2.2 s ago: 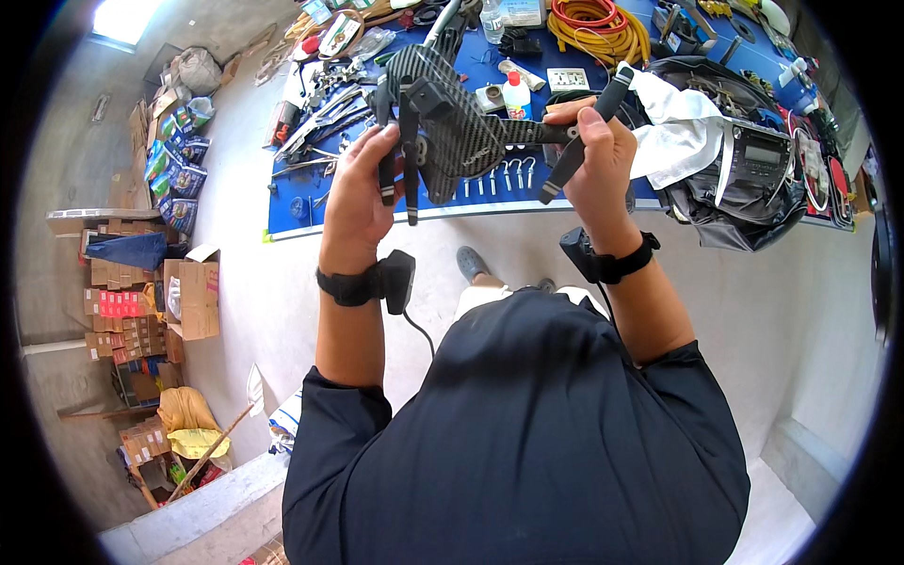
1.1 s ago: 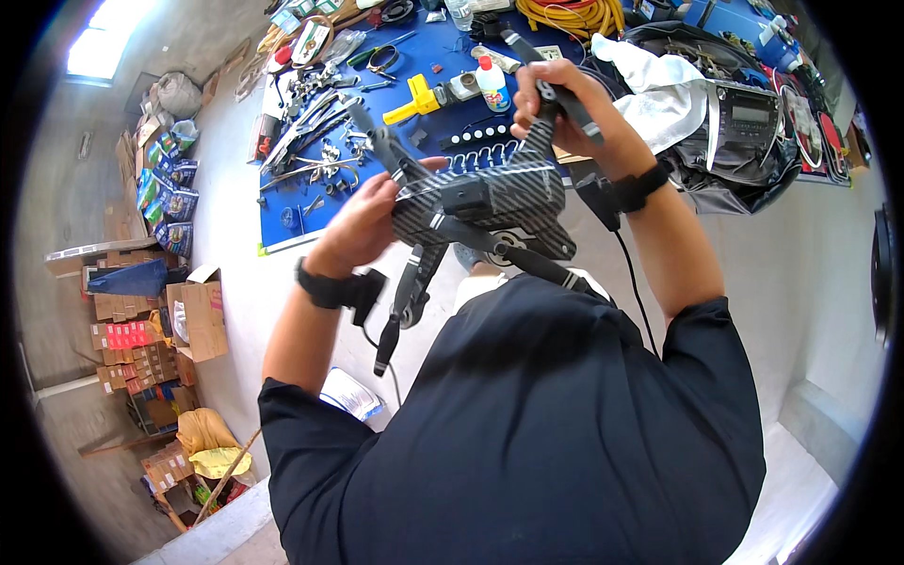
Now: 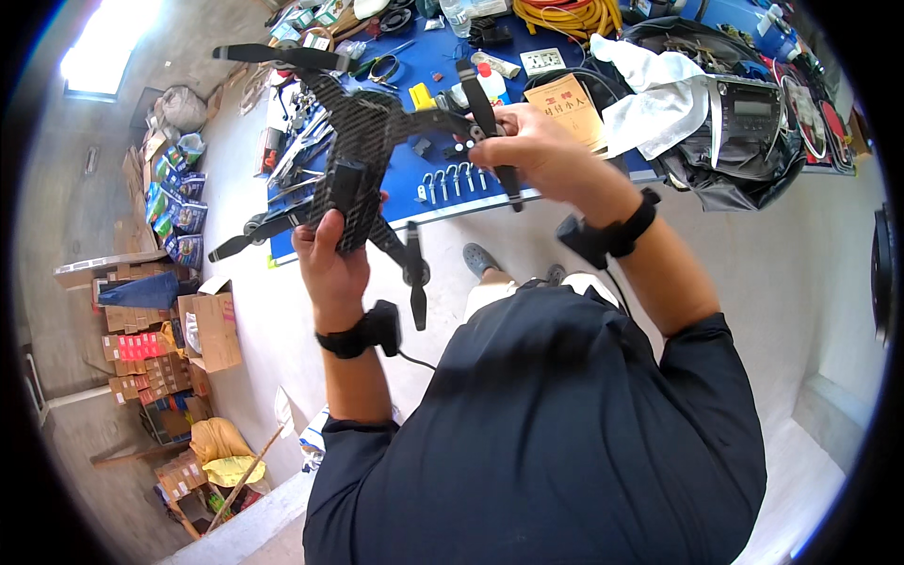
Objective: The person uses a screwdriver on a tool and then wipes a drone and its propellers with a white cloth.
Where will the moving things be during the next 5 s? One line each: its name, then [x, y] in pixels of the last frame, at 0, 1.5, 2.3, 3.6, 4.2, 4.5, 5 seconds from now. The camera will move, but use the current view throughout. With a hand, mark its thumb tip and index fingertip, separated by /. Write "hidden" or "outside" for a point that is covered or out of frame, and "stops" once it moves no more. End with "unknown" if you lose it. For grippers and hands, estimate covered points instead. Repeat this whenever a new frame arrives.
black carbon-pattern folding drone: [356, 167] [393, 213] [403, 164] [527, 22] [550, 31] [508, 33] [535, 45]
white cloth: [653, 96] hidden [665, 106] [646, 39] [645, 25] [657, 49] [645, 68]
left hand: [340, 218]/[348, 185] [388, 236]/[389, 217] [387, 179]/[391, 160] [510, 31]/[514, 34] [529, 39]/[536, 38] [489, 44]/[499, 41] [518, 56]/[520, 55]
right hand: [466, 158]/[462, 149] [392, 170]/[386, 152] [623, 154]/[639, 162] [657, 62]/[659, 55] [627, 38]/[620, 21] [684, 41]/[683, 28] [635, 50]/[632, 49]

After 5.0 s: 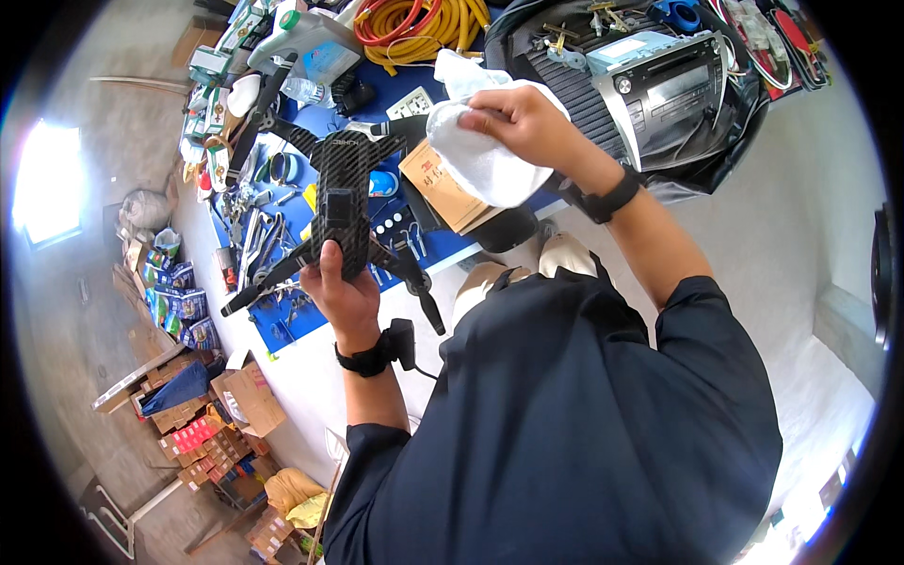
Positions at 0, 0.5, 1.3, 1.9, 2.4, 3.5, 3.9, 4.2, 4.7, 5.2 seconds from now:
black carbon-pattern folding drone: [342, 202] [336, 218] [326, 225] [363, 192] [352, 190] [373, 192] [371, 195] [378, 208] [331, 202] [326, 210]
white cloth: [487, 141] [506, 113] [503, 115] [488, 144] [490, 114] [484, 129] [488, 139] [485, 149] [473, 171] [470, 157]
left hand: [325, 244]/[334, 223] [319, 256]/[323, 238] [302, 257]/[316, 240] [329, 228]/[358, 201] [329, 231]/[355, 199] [344, 230]/[379, 201] [343, 234]/[376, 200] [347, 241]/[375, 210] [314, 247]/[330, 218] [300, 251]/[321, 227]
right hand: [464, 124]/[464, 118] [495, 87]/[481, 78] [513, 66]/[505, 67] [404, 108]/[404, 118] [409, 130]/[379, 105] [416, 111]/[413, 74] [390, 170]/[378, 134] [411, 205]/[368, 181] [425, 199]/[402, 198] [453, 214]/[416, 212]

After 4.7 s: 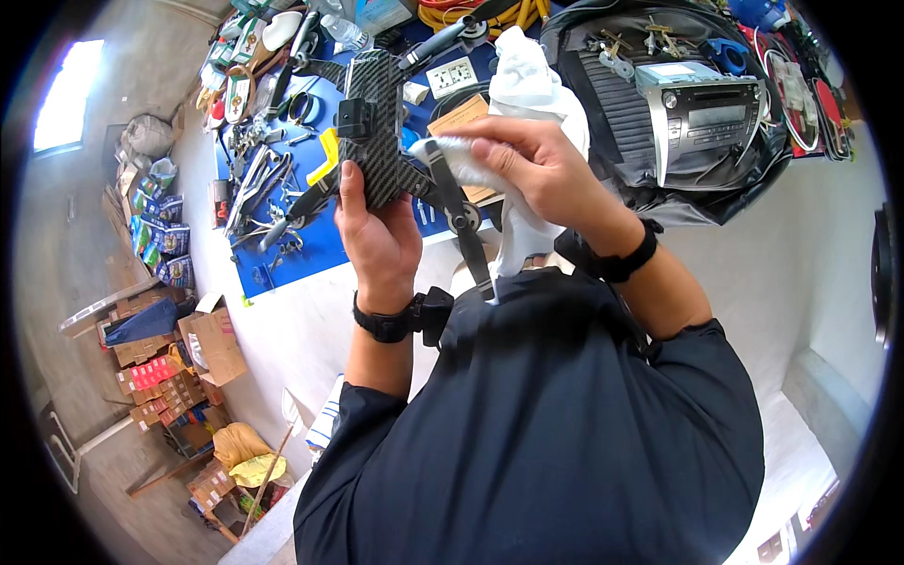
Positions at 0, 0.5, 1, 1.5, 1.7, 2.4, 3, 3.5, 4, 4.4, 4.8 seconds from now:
black carbon-pattern folding drone: [371, 127] [364, 135] [338, 143] [347, 133] [372, 135] [343, 125] [391, 115] [355, 132] [365, 124] [364, 124] [311, 107]
white cloth: [534, 127] [534, 114] [525, 142] [538, 114] [533, 108] [522, 111] [520, 120] [526, 113] [535, 96] [530, 95] [482, 115]
left hand: [340, 170]/[365, 144] [325, 170]/[352, 152] [312, 177]/[338, 160] [329, 179]/[354, 171] [342, 180]/[367, 165] [312, 173]/[344, 139] [347, 144]/[383, 134] [323, 153]/[337, 144] [341, 147]/[359, 134] [335, 136]/[359, 125] [306, 172]/[320, 136]
right hand: [480, 141]/[454, 137] [499, 166]/[466, 152] [460, 272]/[435, 258] [471, 216]/[432, 205] [481, 221]/[460, 218] [461, 142]/[439, 134] [465, 234]/[418, 208] [416, 174]/[400, 120] [403, 135]/[408, 110] [394, 118]/[398, 76] [400, 26]/[409, 49]

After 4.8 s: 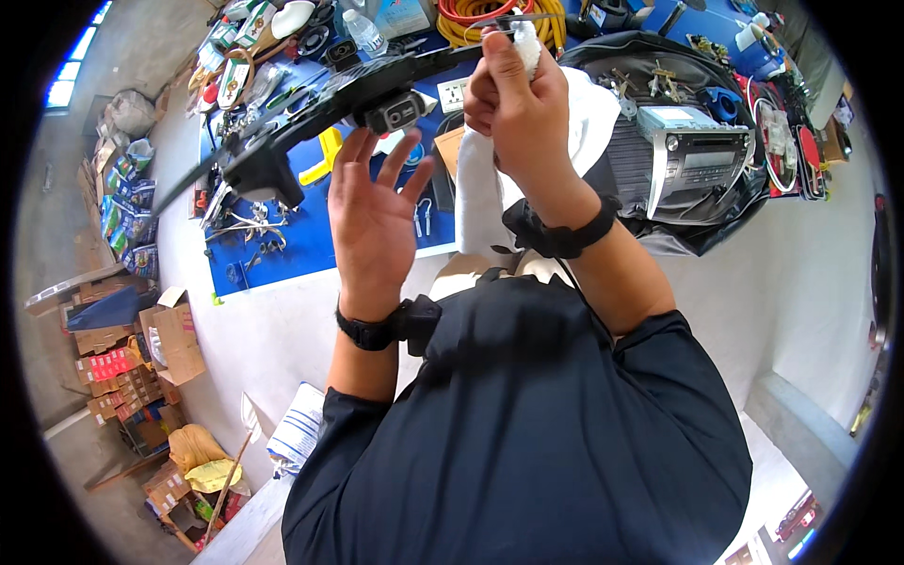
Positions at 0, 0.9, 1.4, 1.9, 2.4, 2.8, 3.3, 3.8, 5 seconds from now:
black carbon-pattern folding drone: [370, 96] [307, 176] [296, 180] [289, 178] [295, 157] [298, 140] [314, 139] [315, 140] [282, 163]
white cloth: [544, 141] [330, 149] [338, 146] [306, 159] [283, 176] [317, 164] [319, 166] [318, 171] [296, 178]
left hand: [349, 165]/[357, 130] [315, 179]/[298, 141] [328, 188]/[294, 146] [312, 195]/[289, 148] [322, 164]/[285, 121] [319, 157]/[296, 110] [325, 149]/[316, 110] [331, 139]/[316, 106] [303, 172]/[276, 122]
right hand: [487, 38]/[483, 63] [313, 115]/[295, 83] [295, 197]/[272, 190] [277, 212]/[264, 200] [280, 229]/[252, 220] [306, 223]/[274, 207] [283, 207]/[261, 188] [283, 190]/[250, 179] [272, 236]/[228, 217]

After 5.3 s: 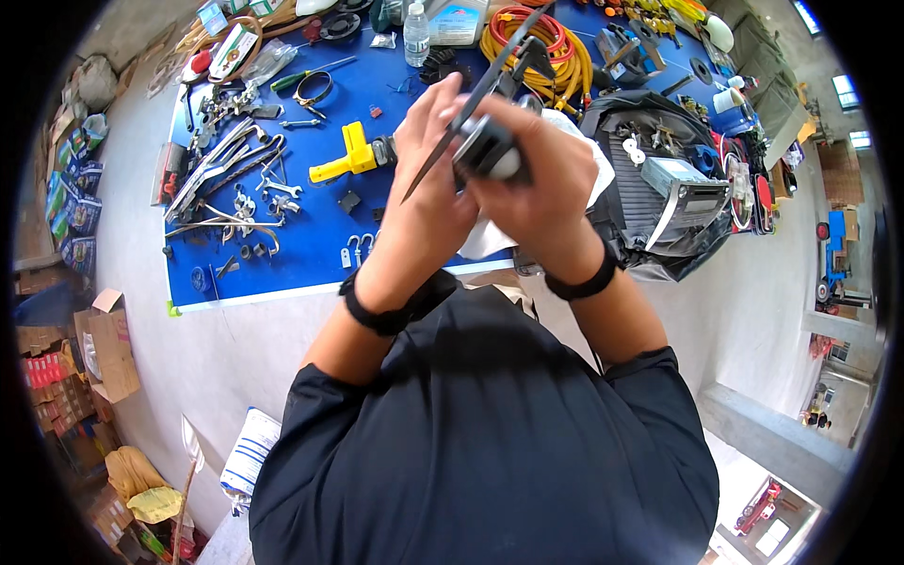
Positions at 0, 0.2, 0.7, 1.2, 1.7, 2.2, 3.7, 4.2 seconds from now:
black carbon-pattern folding drone: [477, 134] [478, 145] [461, 146] [454, 170] [451, 180] [439, 192] [405, 169] [397, 180]
white cloth: [565, 177] [513, 192] [514, 182] [515, 178] [527, 198] [553, 170] [503, 171] [534, 153]
left hand: [484, 172]/[462, 86] [464, 280]/[461, 172] [357, 167]/[381, 151] [461, 204]/[428, 117] [453, 176]/[430, 133] [423, 171]/[422, 131] [436, 189]/[400, 130] [424, 200]/[396, 144]
right hand: [459, 150]/[470, 97] [493, 88]/[526, 44] [508, 57]/[525, 38] [466, 70]/[467, 68] [484, 120]/[473, 91] [478, 180]/[456, 165] [527, 123]/[507, 81] [573, 98]/[554, 57]

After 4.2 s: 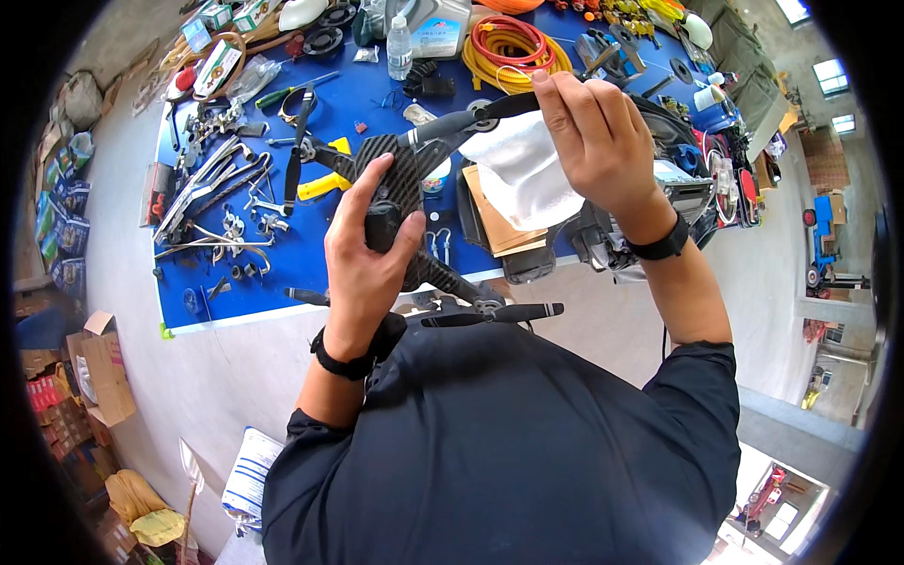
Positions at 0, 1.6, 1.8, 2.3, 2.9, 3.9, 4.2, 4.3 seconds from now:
black carbon-pattern folding drone: [388, 198] [403, 178] [404, 177] [399, 180] [409, 189] [393, 180] [352, 168] [305, 178]
white cloth: [523, 167] [499, 177] [501, 176] [521, 182] [506, 199] [506, 203] [499, 203] [509, 191]
left hand: [416, 217]/[386, 162] [435, 197]/[409, 136] [434, 196]/[414, 138] [420, 205]/[417, 151] [419, 212]/[445, 168] [414, 197]/[410, 150] [384, 184]/[349, 138] [336, 167]/[283, 137]
right hand: [560, 111]/[541, 71] [528, 118]/[512, 115] [516, 119]/[524, 119] [570, 92]/[572, 82] [502, 168]/[505, 133] [482, 168]/[506, 139] [493, 156]/[511, 156] [532, 124]/[540, 134]

